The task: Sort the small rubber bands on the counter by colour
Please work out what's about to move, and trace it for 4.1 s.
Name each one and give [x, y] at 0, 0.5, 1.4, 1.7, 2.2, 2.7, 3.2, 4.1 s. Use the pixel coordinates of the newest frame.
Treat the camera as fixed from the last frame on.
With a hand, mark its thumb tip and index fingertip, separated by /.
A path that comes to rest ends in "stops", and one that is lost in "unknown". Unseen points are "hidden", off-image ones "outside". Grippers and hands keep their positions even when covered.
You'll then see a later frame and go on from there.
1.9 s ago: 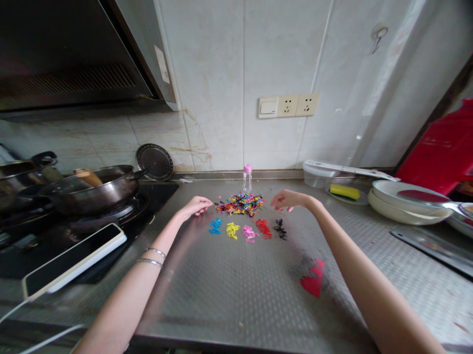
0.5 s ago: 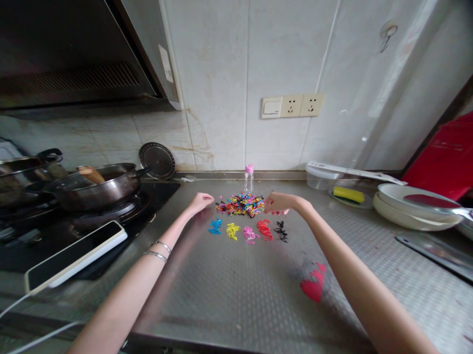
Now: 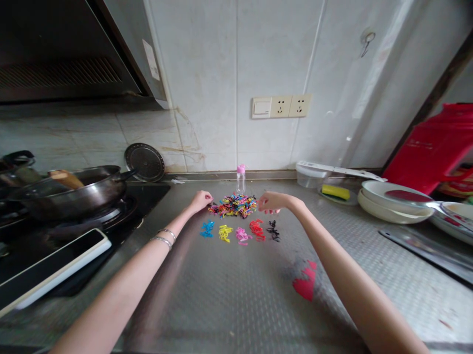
blue rubber band: hidden hidden [229, 206] [218, 201] [210, 213] hidden hidden hidden
pink rubber band: hidden hidden hidden [252, 208] [251, 204] [242, 222] hidden hidden
pink rubber band: hidden hidden hidden hidden hidden hidden [213, 210] [241, 227]
left hand: [214, 199]/[213, 201] [235, 211]/[235, 212] [229, 210]/[230, 211] [217, 203]/[218, 205] [207, 213]/[210, 215] [210, 215]/[212, 216] [210, 213]/[212, 215] [239, 233]/[240, 233]
right hand: [260, 211]/[261, 213] [259, 212]/[254, 213] [253, 212]/[252, 213] [254, 211]/[254, 213] [255, 206]/[253, 209] [249, 225]/[247, 226] [252, 212]/[249, 215] [246, 213]/[245, 212]

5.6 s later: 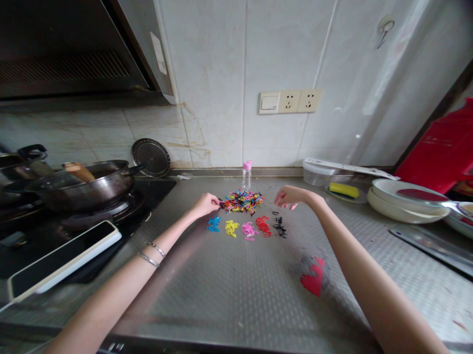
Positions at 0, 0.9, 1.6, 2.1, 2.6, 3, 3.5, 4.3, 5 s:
red rubber band: hidden [220, 203] [260, 217] hidden hidden hidden hidden hidden hidden
yellow rubber band: hidden hidden hidden hidden [262, 204] [263, 197] [227, 218] hidden hidden
left hand: [220, 207]/[220, 207] [221, 203]/[218, 207] [259, 218]/[260, 221] [257, 213]/[257, 213] [223, 190]/[226, 192] [221, 189]/[223, 192] [219, 196]/[221, 197] [217, 206]/[217, 206] [216, 203]/[217, 204]
right hand: [282, 207]/[276, 206] [278, 204]/[274, 206] [274, 205]/[270, 207] [271, 202]/[266, 203] [266, 206]/[263, 208] [266, 200]/[264, 202] [230, 220]/[227, 221] [242, 204]/[240, 206] [258, 197]/[255, 198]

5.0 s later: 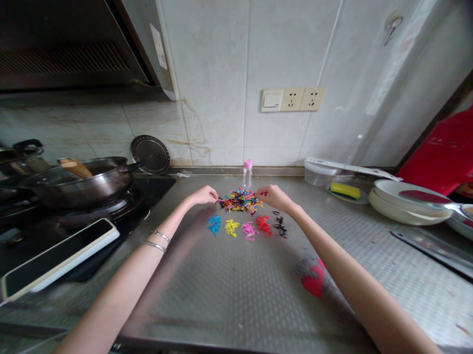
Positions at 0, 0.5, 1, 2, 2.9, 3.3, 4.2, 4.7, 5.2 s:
left hand: [216, 202]/[217, 203] [238, 200]/[241, 199] [241, 203]/[245, 202] [253, 215]/[251, 216] [257, 211]/[256, 211] [256, 210]/[256, 210] [238, 204]/[238, 205] [243, 208]/[246, 205] [242, 207]/[243, 208]
right hand: [259, 197]/[256, 197] [247, 199]/[241, 196] [248, 201]/[243, 200] [277, 207]/[271, 205] [266, 209]/[259, 206] [268, 208]/[264, 209] [259, 209]/[254, 211] [256, 206]/[253, 207] [268, 210]/[261, 211]

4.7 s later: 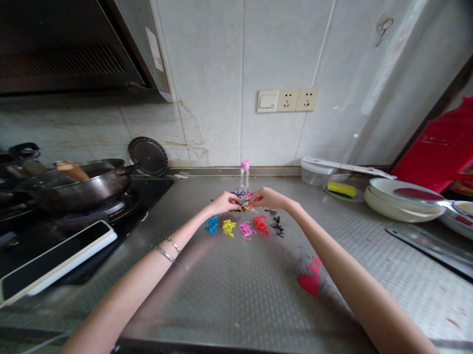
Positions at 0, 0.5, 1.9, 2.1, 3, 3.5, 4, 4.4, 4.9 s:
black rubber band: hidden hidden hidden hidden [243, 197] [246, 198] [271, 204] [270, 208] hidden
left hand: [240, 208]/[243, 205] [239, 207]/[240, 208] [224, 210]/[226, 209] [226, 211]/[227, 210] [236, 201]/[237, 201] [239, 203]/[240, 203] [228, 212]/[230, 212] stops
right hand: [253, 206]/[250, 207] [265, 210]/[258, 211] [252, 216]/[243, 218] [251, 215]/[244, 218] [247, 203]/[243, 200] [249, 204]/[246, 206] [277, 205]/[276, 207] [275, 205]/[272, 206] [260, 206]/[256, 208]

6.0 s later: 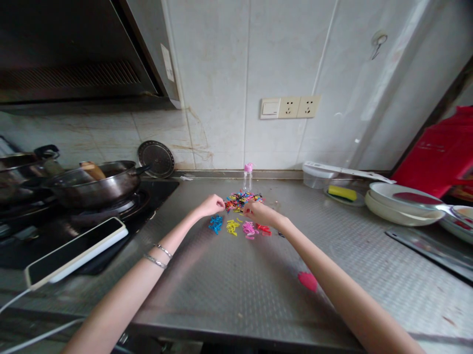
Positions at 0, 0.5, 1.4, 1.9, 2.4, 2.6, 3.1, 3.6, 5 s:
red rubber band: hidden hidden hidden hidden hidden [231, 208] [262, 216] hidden hidden
left hand: [225, 209]/[225, 211] [231, 212]/[229, 214] [229, 214]/[234, 209] [229, 214]/[231, 214] [230, 214]/[231, 215] [230, 211]/[231, 212] [259, 216]/[261, 215] [235, 205]/[238, 205] [223, 208]/[225, 208]
right hand: [247, 213]/[246, 217] [243, 217]/[240, 219] [261, 208]/[259, 209] [261, 209]/[259, 210] [262, 208]/[260, 209] [264, 207]/[261, 208] [268, 205]/[266, 204] [271, 205]/[268, 205] [266, 202]/[262, 199]

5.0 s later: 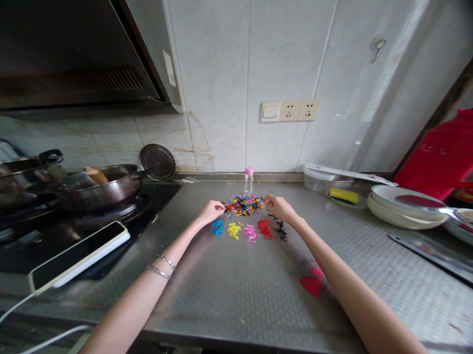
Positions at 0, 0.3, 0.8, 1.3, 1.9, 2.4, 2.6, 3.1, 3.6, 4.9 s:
pink rubber band: hidden hidden [228, 212] [237, 214] [248, 225] hidden hidden hidden hidden hidden
left hand: [225, 211]/[226, 211] [228, 214]/[228, 215] [229, 215]/[229, 217] [237, 215]/[238, 217] [247, 226]/[249, 228] [233, 212]/[234, 214] [227, 212]/[228, 214] [232, 217]/[231, 218] [221, 217]/[221, 218] [220, 212]/[220, 215]
right hand: [268, 205]/[263, 202] [253, 211]/[246, 206] [247, 214]/[240, 210] [266, 208]/[260, 206] [263, 212]/[257, 210] [262, 209]/[257, 206] [261, 214]/[252, 210] [261, 216]/[252, 216] [265, 209]/[260, 209] [259, 208]/[256, 207]

